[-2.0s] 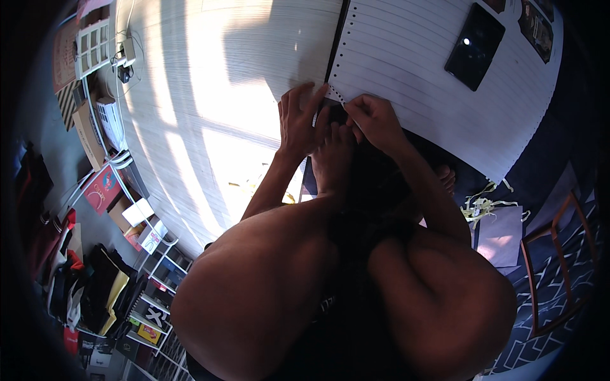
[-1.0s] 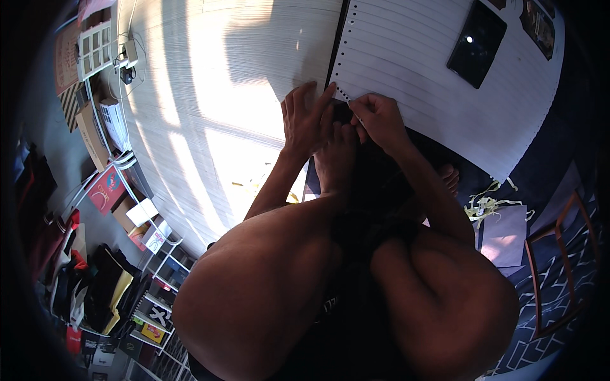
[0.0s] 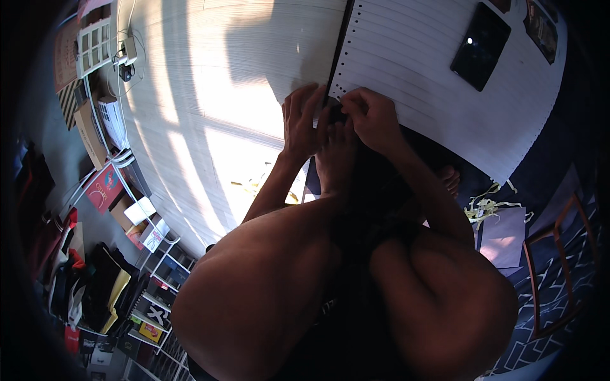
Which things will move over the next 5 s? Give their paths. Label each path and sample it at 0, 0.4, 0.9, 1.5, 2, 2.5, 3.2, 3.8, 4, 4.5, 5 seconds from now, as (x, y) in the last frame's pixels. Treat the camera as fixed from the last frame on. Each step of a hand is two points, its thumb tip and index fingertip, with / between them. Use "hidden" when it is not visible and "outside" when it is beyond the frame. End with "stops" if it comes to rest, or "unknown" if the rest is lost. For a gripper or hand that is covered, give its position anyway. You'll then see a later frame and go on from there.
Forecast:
white sticker strip with black dots: (337, 96) (338, 94) (338, 91) (339, 88) (345, 92) (345, 92) (344, 95) (343, 89) (355, 83) (363, 103) (388, 111)
left hand: (326, 110)/(323, 87) (326, 113)/(324, 92) (328, 114)/(327, 93) (331, 115)/(333, 93) (334, 116)/(337, 93) (327, 104)/(325, 84) (330, 106)/(330, 87) (333, 107)/(336, 88) (332, 106)/(335, 88) (347, 104)/(352, 96) (375, 107)/(377, 99)
right hand: (345, 101)/(345, 100) (340, 99)/(342, 100) (340, 96)/(344, 100) (338, 96)/(343, 101) (366, 138)/(369, 134) (346, 99)/(353, 91) (343, 97)/(348, 90) (345, 94)/(350, 88) (356, 87)/(360, 78) (377, 113)/(378, 95) (401, 124)/(400, 109)

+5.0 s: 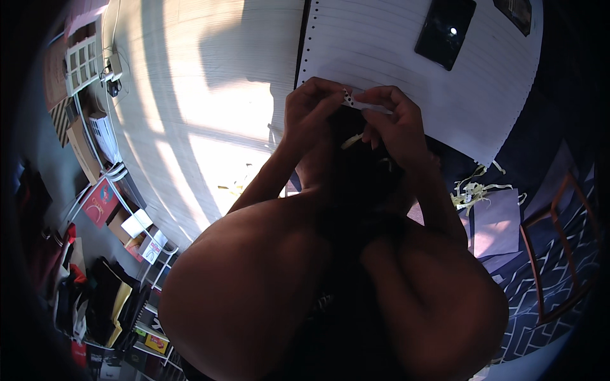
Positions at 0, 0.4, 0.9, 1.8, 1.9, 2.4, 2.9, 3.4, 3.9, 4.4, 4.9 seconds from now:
white sticker strip with black dots: (351, 100) (376, 110) (380, 115) (535, 62) (534, 62) (533, 62) (537, 65) (529, 66) (527, 69) (527, 72) (523, 76)
left hand: (338, 97)/(341, 90) (362, 119)/(366, 104) (370, 124)/(376, 105) (491, 55)/(507, 46) (511, 58)/(525, 48) (519, 63)/(532, 54) (521, 65)/(530, 53) (516, 69)/(529, 61) (514, 71)/(527, 55) (512, 75)/(527, 68) (513, 74)/(528, 64)
right hand: (366, 112)/(365, 98) (391, 113)/(389, 103) (392, 121)/(394, 115) (538, 71)/(532, 69) (537, 71)/(531, 68) (535, 68)/(528, 65) (538, 72)/(532, 68) (530, 72)/(524, 68) (529, 77)/(524, 73) (528, 76)/(523, 74) (523, 83)/(520, 78)

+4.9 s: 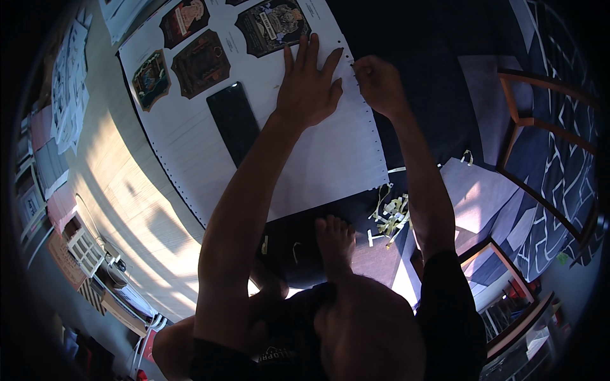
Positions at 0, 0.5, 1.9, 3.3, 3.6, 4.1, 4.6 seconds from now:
left hand: (338, 78)/(342, 50) (340, 85)/(350, 59) unknown
right hand: (359, 70)/(355, 68) (364, 67)/(367, 70) (356, 66)/(357, 64) (348, 63)/(366, 61) (342, 57)/(369, 59) (329, 43)/(362, 52) (303, 193)/(299, 189)

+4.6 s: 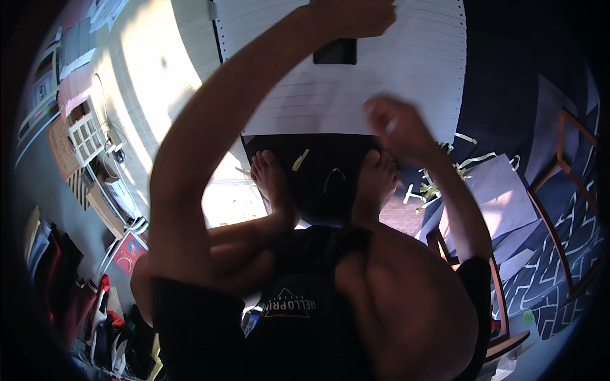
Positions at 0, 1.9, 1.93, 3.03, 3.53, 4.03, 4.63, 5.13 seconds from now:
white sticker strip with black dots: hidden (309, 144) (315, 143) (314, 140) (316, 107) (309, 103) (333, 138) (328, 132)
left hand: (386, 9)/outside (286, 142)/(295, 144) (288, 144)/(298, 145) (313, 152)/(322, 115) (314, 146)/(326, 106) (315, 155)/(334, 111) (318, 145)/(327, 109) (312, 131)/(318, 101)
right hand: (375, 114)/(371, 110) (329, 150)/(334, 150) (328, 149)/(333, 149) (317, 150)/(316, 137) (328, 137)/(329, 128) (334, 134)/(333, 132) (336, 148)/(338, 145) (336, 156)/(340, 152)

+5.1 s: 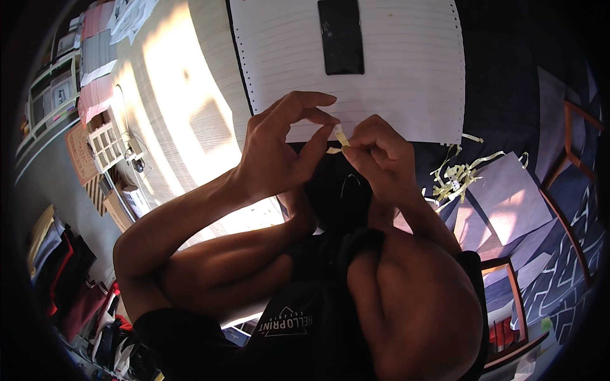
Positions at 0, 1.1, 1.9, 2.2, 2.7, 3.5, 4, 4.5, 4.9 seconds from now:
white sticker strip with black dots: (338, 130) (252, 28) (339, 140) (341, 148) (350, 144) (352, 109) (414, 86) (454, 99) (443, 90)
left hand: (324, 130)/(328, 102) (234, 75)/(191, 13) (313, 225)/(338, 237) (312, 225)/(343, 242) (310, 229)/(337, 234) (332, 124)/(335, 55) (344, 95)/(347, 70) (428, 65)/(447, 71) (451, 98)/(441, 71)
right hand: (347, 153)/(351, 149) (335, 130)/(328, 127) (355, 104)/(336, 85) (372, 119)/(354, 104) (372, 105)/(364, 101) (382, 112)/(375, 103) (453, 95)/(449, 80) (466, 125)/(467, 108) (462, 125)/(467, 108)

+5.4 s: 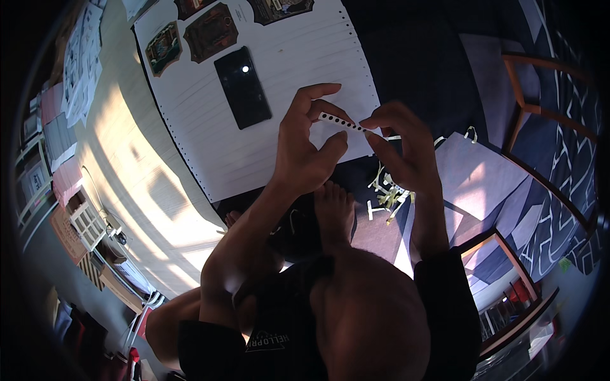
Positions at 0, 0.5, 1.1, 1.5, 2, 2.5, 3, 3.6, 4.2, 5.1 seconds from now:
white sticker strip with black dots: (345, 123) (369, 89) (367, 54) (367, 56) (370, 59) (372, 60) (372, 63) (374, 69) (372, 78) (376, 76)
left hand: (338, 138)/(336, 89) (341, 115)/(340, 80) (348, 68)/(343, 43) (350, 65)/(351, 42) (348, 67)/(351, 43) (349, 72)/(354, 51) (350, 78)/(359, 57) (353, 85)/(362, 65) (354, 91)/(365, 73) (353, 93)/(365, 74)
right hand: (369, 138)/(366, 123) (385, 106)/(382, 103) (379, 61)/(373, 64) (377, 58)/(373, 66) (380, 64)/(376, 67) (383, 67)/(379, 68) (383, 70)/(379, 71) (382, 74)/(380, 75) (379, 81)/(377, 82) (382, 81)/(380, 81)

